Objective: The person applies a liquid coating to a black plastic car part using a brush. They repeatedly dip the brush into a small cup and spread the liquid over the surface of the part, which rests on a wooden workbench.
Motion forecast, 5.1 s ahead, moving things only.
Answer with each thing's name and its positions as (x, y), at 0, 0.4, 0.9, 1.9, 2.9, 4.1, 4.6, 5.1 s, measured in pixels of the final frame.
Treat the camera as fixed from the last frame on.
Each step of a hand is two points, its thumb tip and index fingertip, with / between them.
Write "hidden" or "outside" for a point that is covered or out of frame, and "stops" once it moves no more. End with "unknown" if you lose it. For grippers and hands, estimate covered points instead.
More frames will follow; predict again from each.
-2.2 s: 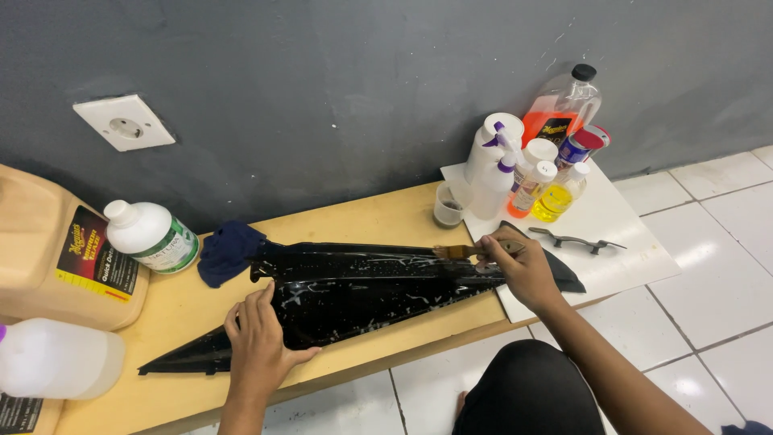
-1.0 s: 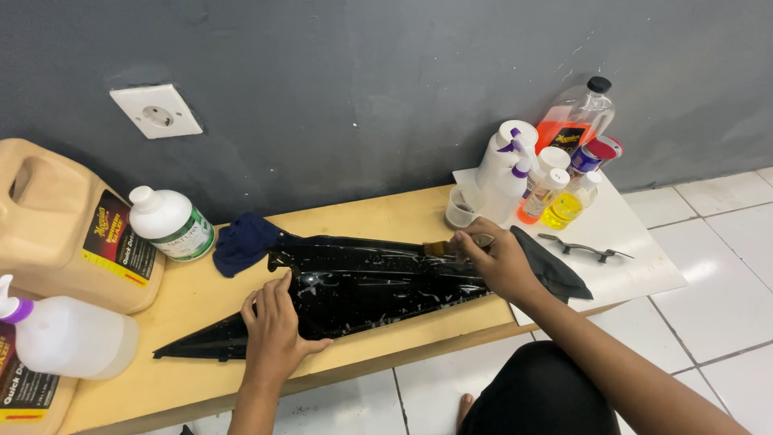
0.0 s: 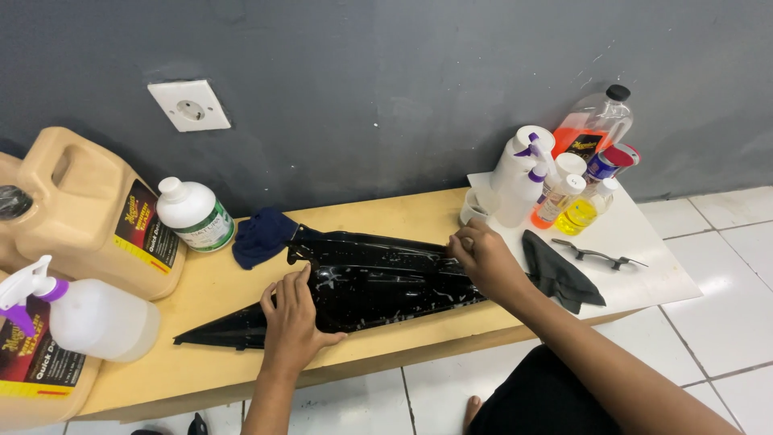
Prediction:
wooden-handled paintbrush: (463, 244) (440, 242) (458, 244) (401, 244) (389, 245) (374, 255) (350, 244) (373, 244)
right hand: (452, 239)/(451, 256) (443, 228)/(439, 243) (454, 231)/(450, 252) (397, 235)/(396, 241) (379, 241)/(380, 247) (359, 250)/(364, 256) (349, 239)/(344, 242) (365, 238)/(368, 242)

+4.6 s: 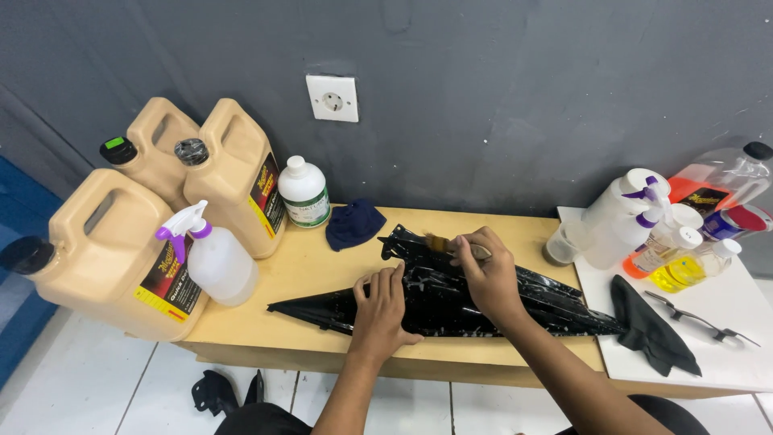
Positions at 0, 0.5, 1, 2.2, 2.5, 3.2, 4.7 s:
wooden-handled paintbrush: (457, 247) (476, 251) (450, 260) (443, 254) (430, 245) (460, 238) (403, 240)
right hand: (458, 241)/(450, 243) (471, 244)/(470, 249) (442, 250)/(440, 259) (436, 247)/(435, 252) (427, 237)/(425, 244) (457, 228)/(454, 238) (398, 253)/(401, 254)

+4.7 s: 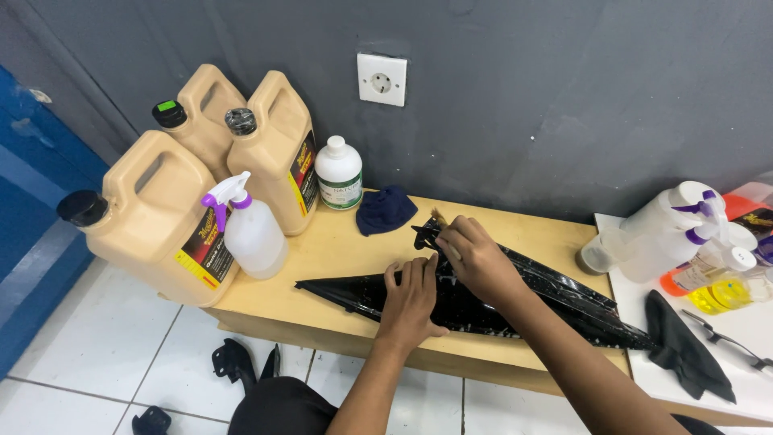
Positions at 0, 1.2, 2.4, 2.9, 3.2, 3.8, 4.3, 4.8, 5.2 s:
wooden-handled paintbrush: (443, 230) (445, 225) (449, 232) (483, 237) (486, 244) (495, 250) (514, 250) (532, 245) (515, 245)
right hand: (437, 242)/(439, 243) (451, 208)/(443, 222) (449, 222)/(448, 234) (489, 221)/(481, 233) (497, 226)/(490, 240) (508, 231)/(497, 248) (526, 230)/(513, 246) (546, 225)/(533, 242) (526, 225)/(513, 237)

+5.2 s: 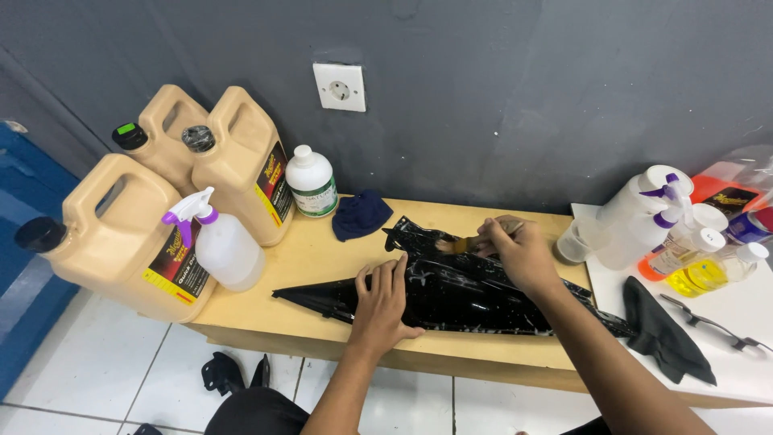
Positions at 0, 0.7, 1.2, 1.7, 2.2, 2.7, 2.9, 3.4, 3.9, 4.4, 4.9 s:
wooden-handled paintbrush: (477, 242) (493, 252) (515, 242) (531, 248) (525, 246) (533, 246) (531, 255) (554, 254) (558, 263) (563, 261) (584, 265)
right hand: (486, 221)/(475, 234) (504, 229)/(493, 243) (524, 219)/(510, 232) (536, 228)/(525, 239) (531, 222)/(524, 242) (543, 224)/(534, 244) (536, 232)/(529, 254) (557, 234)/(550, 251) (565, 244)/(560, 259) (575, 236)/(563, 253) (596, 241)/(587, 255)

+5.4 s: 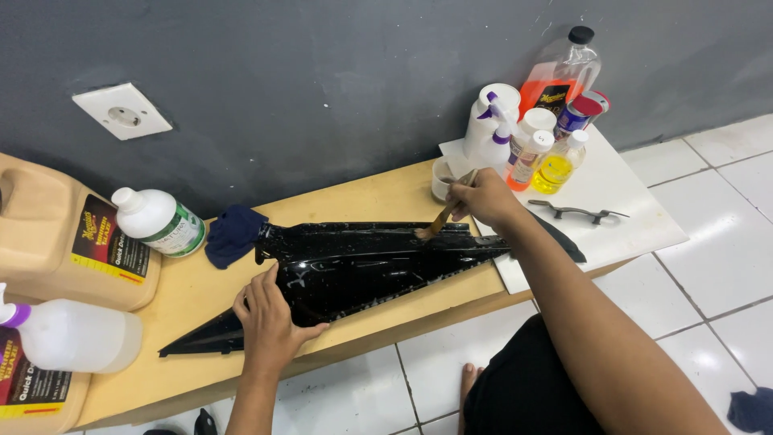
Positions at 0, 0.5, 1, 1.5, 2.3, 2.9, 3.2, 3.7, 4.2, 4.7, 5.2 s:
wooden-handled paintbrush: (447, 209) (450, 212) (451, 205) (481, 207) (491, 208) (456, 210) (480, 214) (455, 215) (469, 215) (453, 221) (445, 223)
right hand: (451, 189)/(448, 204) (455, 189)/(449, 202) (454, 181)/(450, 197) (480, 188)/(479, 198) (493, 184)/(492, 197) (453, 188)/(454, 208) (478, 194)/(478, 208) (444, 202)/(448, 215) (465, 196)/(466, 210) (439, 209)/(448, 221) (439, 201)/(443, 219)

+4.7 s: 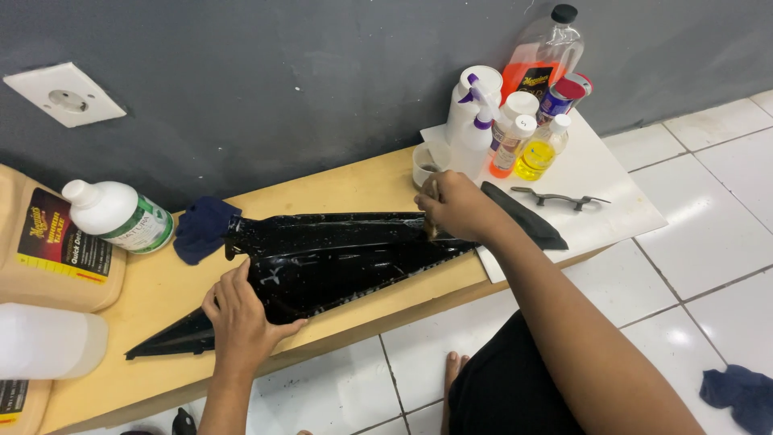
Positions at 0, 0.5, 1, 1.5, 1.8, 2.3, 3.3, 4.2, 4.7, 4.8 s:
wooden-handled paintbrush: (432, 210) (425, 213) (448, 210) (400, 213) (428, 214) (461, 218) (478, 212) (492, 217) (501, 219) (495, 214)
right hand: (418, 198)/(428, 210) (417, 189)/(422, 209) (434, 193)/(448, 210) (393, 195)/(400, 212) (422, 191)/(427, 208) (446, 196)/(457, 212) (477, 193)/(476, 209) (494, 196)/(490, 210) stops

